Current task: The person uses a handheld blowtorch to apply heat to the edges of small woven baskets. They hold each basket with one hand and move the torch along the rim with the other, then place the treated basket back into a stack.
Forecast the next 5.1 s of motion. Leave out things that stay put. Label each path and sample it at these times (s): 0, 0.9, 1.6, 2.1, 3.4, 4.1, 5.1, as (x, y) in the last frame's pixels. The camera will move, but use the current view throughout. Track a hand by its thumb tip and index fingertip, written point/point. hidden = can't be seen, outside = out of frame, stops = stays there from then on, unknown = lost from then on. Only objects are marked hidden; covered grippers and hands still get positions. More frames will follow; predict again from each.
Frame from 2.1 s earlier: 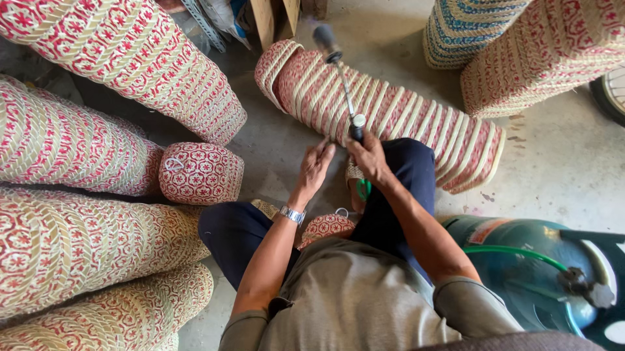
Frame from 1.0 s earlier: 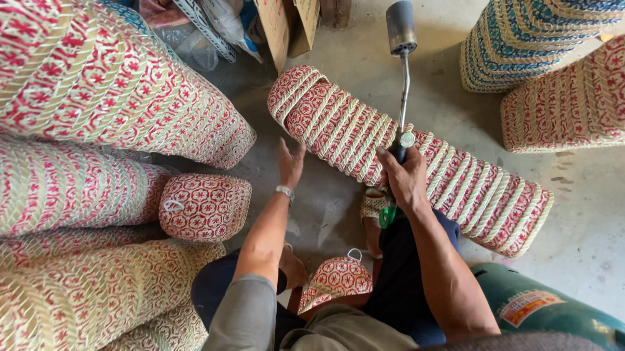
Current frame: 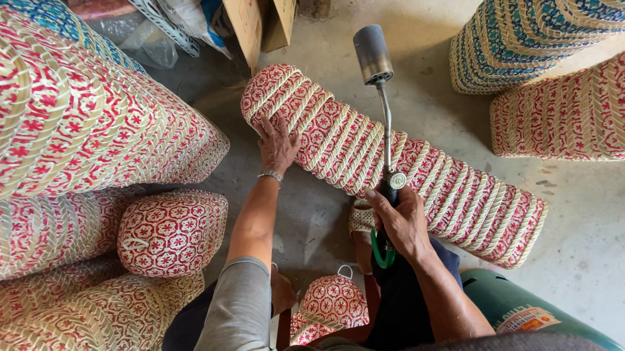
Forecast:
gas blowtorch: (388, 141) (384, 146) (380, 148) (357, 164) (309, 334) (306, 324) (303, 336)
red patterned woven basket with loop: hidden (268, 139) (258, 145) (237, 193) (113, 337) (84, 299) (73, 288)
red patterned woven basket with loop: (270, 92) (246, 93) (259, 108) stops
small bunch of nested red baskets: (293, 114) (255, 123) outside stops
short stack of nested red baskets: (347, 149) (326, 175) (324, 195) stops
left hand: (299, 137)/(278, 115) (273, 157)/(255, 144) (234, 166)/(236, 160) (195, 213)/(194, 190) outside outside outside
right hand: (370, 193)/(375, 203) (368, 196)/(373, 206) (366, 199)/(374, 208) (355, 208)/(366, 219) outside/(378, 348) outside/(380, 348) outside/(344, 339)

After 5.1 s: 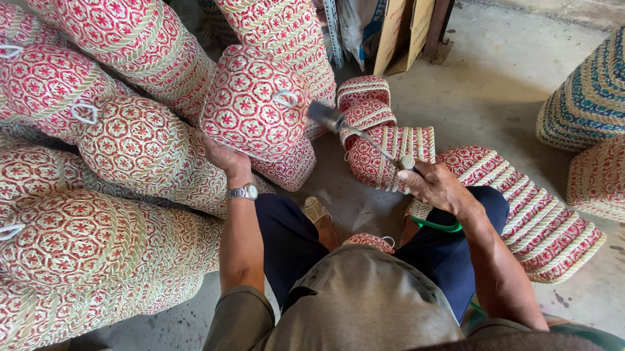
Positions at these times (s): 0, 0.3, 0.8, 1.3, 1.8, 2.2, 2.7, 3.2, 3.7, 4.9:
gas blowtorch: (381, 148) (384, 142) (384, 130) (361, 140) (377, 146) (384, 136) (394, 118) (383, 139) (376, 118) (345, 110)
red patterned woven basket with loop: (256, 102) (258, 103) (269, 114) (273, 106) (262, 99) (257, 103) (261, 106) (258, 102) (285, 110) (300, 113)
left hand: (197, 136)/(206, 118) (201, 127)/(197, 122) (222, 121)/(237, 134) (235, 120)/(248, 115) (212, 129)/(222, 114) (199, 120)/(197, 113) (191, 121)/(206, 104) (210, 121)/(214, 107) (254, 126)/(264, 124) (322, 167)/(329, 159)
right hand: (401, 175)/(402, 172) (403, 168)/(414, 179) (400, 156)/(412, 164) (386, 167)/(401, 168) (399, 172)/(416, 178) (410, 161)/(422, 178) (416, 143)/(429, 164) (404, 163)/(413, 176) (403, 142)/(416, 153) (364, 137)/(384, 140)

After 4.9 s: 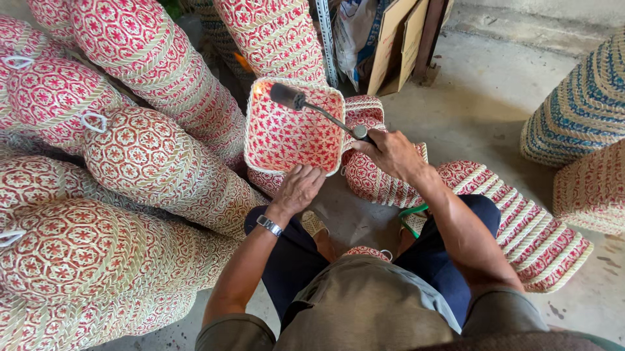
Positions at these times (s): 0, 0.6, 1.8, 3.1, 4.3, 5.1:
gas blowtorch: (337, 122) (380, 109) (331, 167) (335, 158) (368, 137) (389, 120)
red patterned woven basket with loop: (294, 127) (332, 145) (281, 125) (300, 130) (299, 140) (336, 167)
left hand: (315, 178)/(321, 170) (368, 182)/(361, 163) (271, 165)/(263, 156) (298, 174)/(282, 165) (268, 156)/(268, 157) (293, 162)/(291, 158)
right hand: (356, 147)/(373, 150) (377, 147)/(389, 141) (352, 188)/(366, 186) (355, 181)/(363, 180) (386, 161)/(393, 172) (377, 161)/(396, 160)

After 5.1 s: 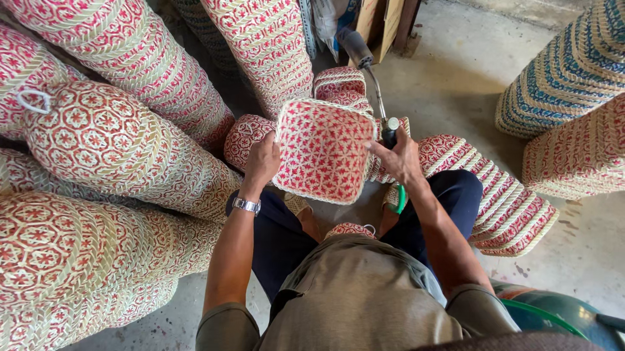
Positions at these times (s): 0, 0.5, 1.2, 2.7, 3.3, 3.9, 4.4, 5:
gas blowtorch: (380, 100) (384, 93) (330, 152) (353, 153) (351, 119) (375, 127) (348, 116) (354, 125)
red patterned woven basket with loop: (324, 150) (323, 148) (302, 124) (246, 106) (268, 109) (254, 115) (268, 123) (243, 121)
left hand: (279, 146)/(277, 141) (333, 205)/(342, 187) (304, 174)/(309, 165) (198, 141)/(210, 119) (235, 132)/(242, 122) (203, 141)/(217, 124) (237, 137)/(235, 128) (201, 156)/(210, 135)
right hand: (368, 144)/(387, 143) (369, 130)/(383, 136) (350, 171)/(356, 168) (382, 169)/(392, 182) (378, 146)/(384, 154) (398, 145)/(407, 162) (374, 140)/(378, 148) (377, 146)/(385, 158)

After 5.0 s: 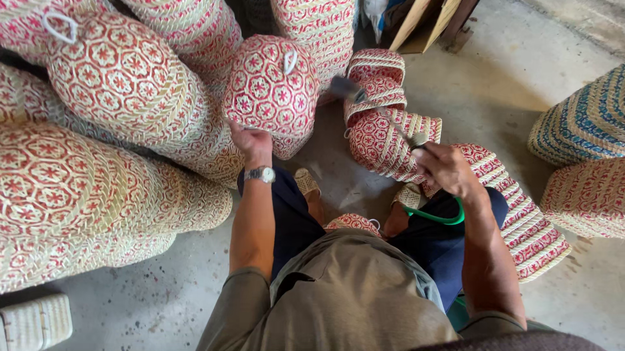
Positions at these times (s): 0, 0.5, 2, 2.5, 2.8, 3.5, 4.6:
gas blowtorch: (395, 125) (458, 85) (438, 83) (443, 77) (462, 60) (527, 60) (502, 60)
red patterned woven basket with loop: (270, 88) (260, 95) (263, 98) (268, 96) (275, 104) stops
red patterned woven basket with loop: (376, 66) (376, 66) (376, 66) (376, 66) (376, 66) (370, 58) (403, 56)
left hand: (223, 119)/(236, 99) (239, 130)/(244, 121) (271, 85)/(259, 73) (305, 97)/(291, 78) (357, 131)/(355, 127) (362, 58)/(357, 61) (398, 78)/(401, 75)
right hand: (416, 153)/(420, 168) (463, 116)/(455, 122) (431, 118)/(430, 126) (432, 112)/(432, 119) (448, 97)/(448, 102) (492, 86)/(490, 93) (473, 96)/(472, 102)

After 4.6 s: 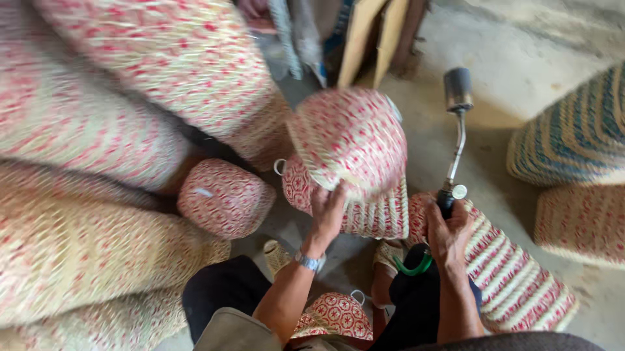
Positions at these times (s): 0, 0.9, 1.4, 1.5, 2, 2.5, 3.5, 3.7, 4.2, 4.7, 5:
gas blowtorch: (457, 156) (346, 230) (376, 240) (394, 233) (380, 276) (380, 313) (390, 341) (407, 342) (403, 319) (374, 350) (395, 312)
red patterned woven basket with loop: (349, 143) (304, 304) (321, 300) (321, 288) (226, 285) (227, 299) (205, 306) (197, 288) (180, 260) (186, 243) (195, 251)
left hand: (342, 186)/(345, 179) (311, 278)/(319, 293) (318, 271)/(323, 279) (314, 266)/(316, 263) (158, 263)/(181, 274) (152, 283)/(173, 295) (127, 308)/(150, 297) (78, 308)/(121, 301) (84, 309)/(101, 268) (136, 292)/(154, 250) (117, 295)/(130, 255)
right hand: (429, 199)/(430, 205) (328, 273)/(368, 245) (360, 258)/(391, 253) (377, 258)/(396, 248) (419, 315)/(432, 324) outside/(434, 345) outside outside outside/(468, 350) outside outside/(451, 343)

